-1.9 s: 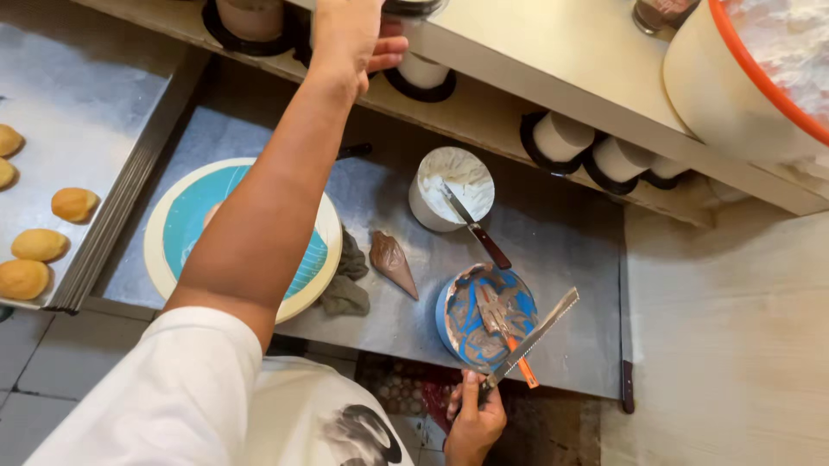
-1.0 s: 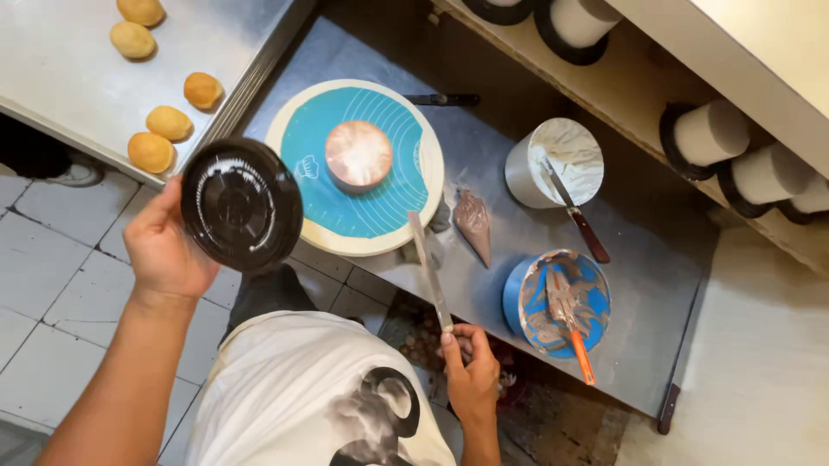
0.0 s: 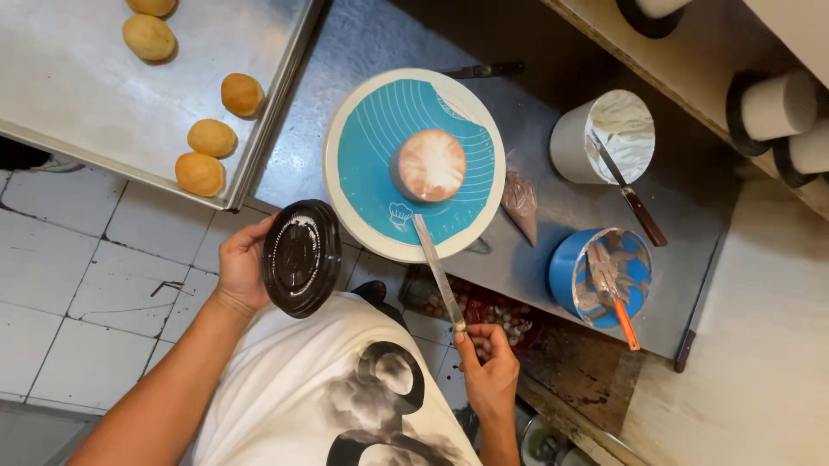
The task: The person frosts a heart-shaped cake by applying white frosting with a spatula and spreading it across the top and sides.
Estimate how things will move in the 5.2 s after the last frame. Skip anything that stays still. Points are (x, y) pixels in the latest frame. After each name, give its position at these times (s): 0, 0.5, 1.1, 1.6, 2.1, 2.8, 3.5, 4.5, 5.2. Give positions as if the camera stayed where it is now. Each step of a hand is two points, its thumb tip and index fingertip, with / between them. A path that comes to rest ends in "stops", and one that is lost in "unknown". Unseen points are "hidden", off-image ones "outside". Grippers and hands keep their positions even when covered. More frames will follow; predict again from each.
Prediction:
black round plastic cake base: (302, 258) (301, 251) (291, 231) (295, 233) (275, 233) (251, 188) (257, 194) (262, 194) (271, 192)
round cake with light brown frosting: (429, 166) (429, 166) (429, 166) (434, 165) (436, 166) (438, 179) (432, 182) (436, 189) (430, 184)
long serrated knife with black handle: (443, 285) (441, 284) (455, 275) (445, 240) (447, 240) (449, 252) stops
left hand: (269, 221)/(291, 214) (270, 213)/(292, 208) (259, 195)/(282, 194) (260, 205)/(281, 194) (234, 201)/(256, 187) (181, 187)/(192, 170) (187, 187)/(200, 171) (194, 187)/(208, 170) (204, 185)/(213, 170)
right hand: (460, 333)/(466, 336) (459, 334)/(464, 336) (467, 323)/(473, 332) (450, 267)/(453, 268) (454, 267)/(455, 269) (455, 279)/(457, 284) stops

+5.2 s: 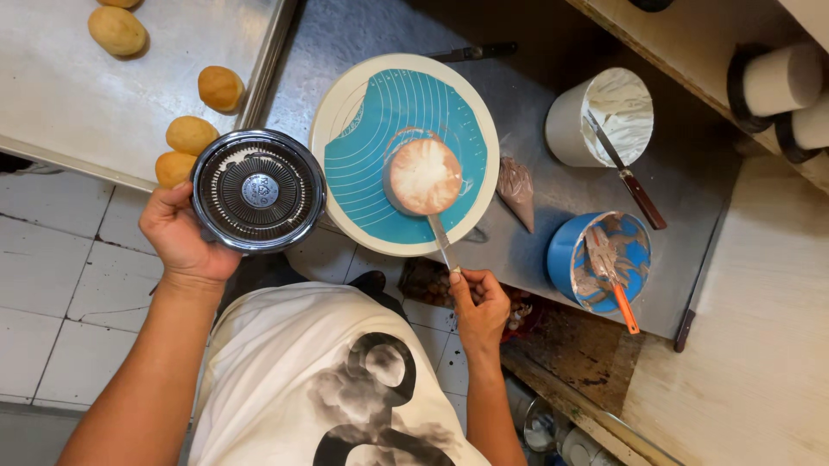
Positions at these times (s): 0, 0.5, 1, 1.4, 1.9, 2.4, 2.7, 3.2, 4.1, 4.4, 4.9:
black round plastic cake base: (258, 190) (264, 186) (269, 184) (292, 177) (359, 184) (369, 196) (363, 196) (362, 198) (361, 186) (341, 168) (415, 189)
round cake with light brown frosting: (422, 176) (427, 173) (429, 173) (433, 177) (431, 185) (409, 194) (403, 195) (393, 194) (357, 166) (336, 142) (402, 176)
long serrated knife with black handle: (446, 247) (446, 244) (450, 244) (456, 249) (457, 264) (439, 271) (435, 270) (430, 269) (431, 248) (490, 275) (773, 357)
left hand: (187, 186)/(196, 170) (193, 181)/(202, 160) (199, 178)/(211, 157) (223, 173)/(239, 158) (314, 173)/(321, 164) (336, 185)/(335, 187) (332, 185)/(327, 188) (326, 184)/(334, 184) (304, 169)/(320, 163) (278, 149)/(290, 143) (329, 157)/(370, 137)
right hand: (456, 274)/(457, 278) (457, 272)/(459, 275) (460, 273)/(462, 275) (465, 277)/(467, 277) (469, 292)/(471, 292) (453, 299)/(454, 300) (449, 299)/(451, 298) (445, 301)/(449, 299) (481, 305)/(484, 276) (567, 350)/(568, 322) (630, 357)/(615, 351)

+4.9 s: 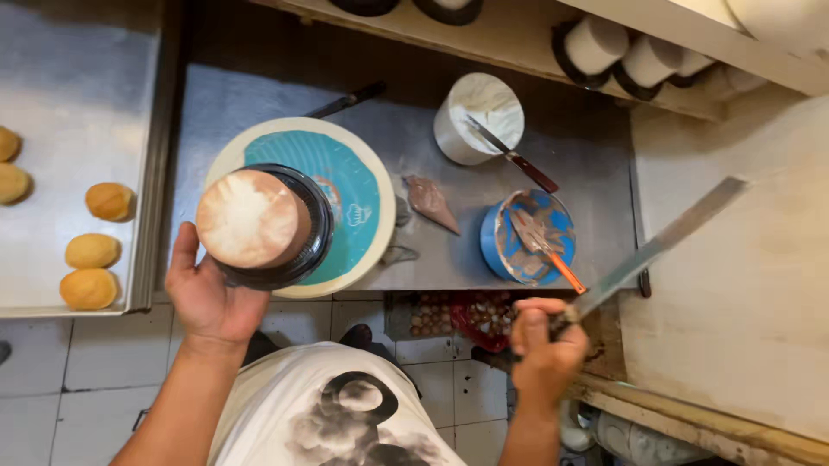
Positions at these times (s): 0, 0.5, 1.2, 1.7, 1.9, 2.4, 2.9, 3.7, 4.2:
black round plastic cake base: (272, 227) (471, 264) (515, 94) (534, 37) (536, 45) (536, 45) hidden hidden hidden
round cake with light brown frosting: (253, 219) (464, 259) (524, 73) (541, 31) (538, 40) (538, 40) hidden hidden hidden
long serrated knife with black handle: (637, 263) (562, 235) (641, 322) (650, 315) (646, 303) (541, 299) (484, 250) (355, 203) (352, 216)
left hand: (190, 225)/(233, 198) (402, 250)/(435, 227) (465, 76)/(491, 62) (503, 59)/(499, 32) (498, 61)/(493, 39) (436, 321)/(433, 313) (280, 279)/(281, 280) (245, 136)/(247, 144) (222, 159)/(227, 166)
right hand: (532, 309)/(522, 310) (482, 299)/(494, 280) (571, 330)/(564, 332) (584, 315)/(575, 320) (580, 308)/(571, 312) (549, 309)/(518, 304) (491, 301)/(476, 299) (383, 241)/(379, 220) (383, 250)/(376, 232)

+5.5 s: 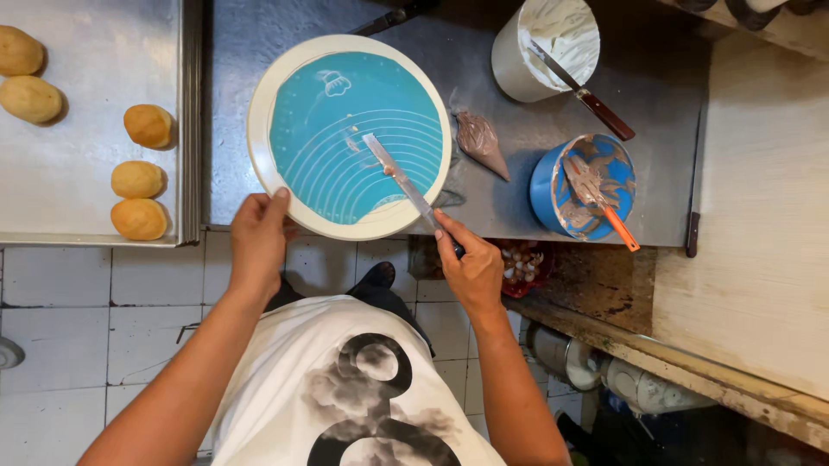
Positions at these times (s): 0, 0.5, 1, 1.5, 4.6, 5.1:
long serrated knife with black handle: (411, 192) (406, 194) (538, 219) (539, 241) hidden hidden
left hand: (282, 192)/(286, 203) (339, 235)/(337, 247) (336, 230)/(334, 233) (405, 265)/(407, 243) unknown
right hand: (442, 234)/(436, 213) (438, 236)/(434, 216) (527, 260)/(533, 247) (514, 305)/(532, 280) outside unknown

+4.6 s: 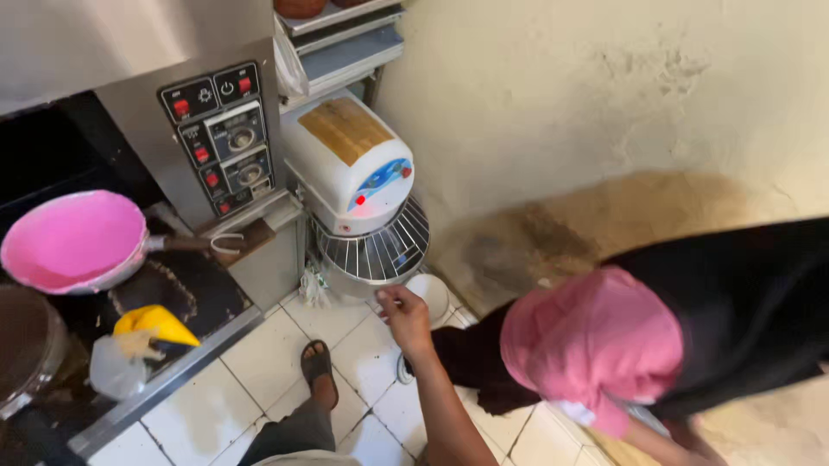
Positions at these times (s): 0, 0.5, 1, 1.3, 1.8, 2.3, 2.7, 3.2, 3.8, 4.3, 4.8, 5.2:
heart-shaped chocolate cake: hidden outside outside outside outside outside outside (446, 91) (313, 354) outside hidden hidden
right hand: (380, 296)/(378, 295) (349, 49)/(348, 60) outside outside outside (326, 3)/outside outside (462, 117)/(427, 75) (338, 370)/(290, 382) outside unknown

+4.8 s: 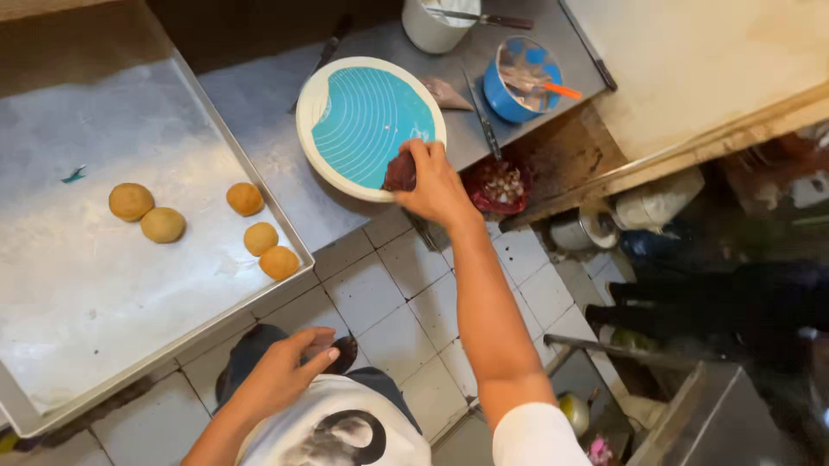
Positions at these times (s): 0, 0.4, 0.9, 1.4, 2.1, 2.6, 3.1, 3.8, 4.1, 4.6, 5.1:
heart-shaped chocolate cake: (403, 171) (384, 108) stops
icing spatula with brown wooden handle: (482, 18) (482, 18) (482, 18) (486, 12) (483, 12) (512, 10) (505, 49) (457, 106) (456, 86) (500, 12) (484, 48)
left hand: (333, 351)/(333, 336) (383, 273)/(373, 262) (424, 219)/(421, 186) (466, 153)/(456, 125) (447, 57)/(417, 28) (412, 5)/(412, 30) (424, 18)/(423, 42) (454, 193)/(448, 190) (394, 226)/(385, 222) (375, 203)/(355, 200) (450, 172)/(435, 159)
right hand: (394, 195)/(402, 153) (384, 126)/(389, 66) (424, 152)/(424, 147) (511, 25)/(512, 16) outside outside (535, 37)/(530, 30) (516, 87)/(510, 83) (501, 81)/(498, 73) outside (512, 44)/(508, 37)

